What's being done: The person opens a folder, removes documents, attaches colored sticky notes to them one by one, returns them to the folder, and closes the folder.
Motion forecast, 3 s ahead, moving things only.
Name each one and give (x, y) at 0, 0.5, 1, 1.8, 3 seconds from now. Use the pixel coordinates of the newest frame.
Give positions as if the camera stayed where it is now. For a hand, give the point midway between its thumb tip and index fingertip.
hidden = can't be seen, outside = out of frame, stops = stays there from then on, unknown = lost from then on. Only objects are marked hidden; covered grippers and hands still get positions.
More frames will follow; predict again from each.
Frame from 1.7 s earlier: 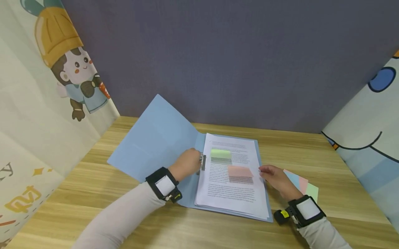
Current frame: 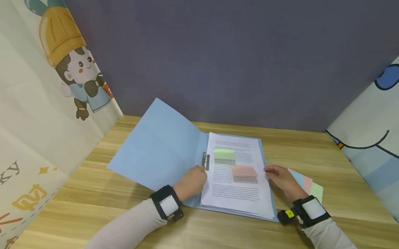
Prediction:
light blue folder with metal clip: (182, 156) (182, 157) (184, 155) (186, 151) (191, 158)
left hand: (204, 182) (204, 182) (204, 178) (207, 167) unknown

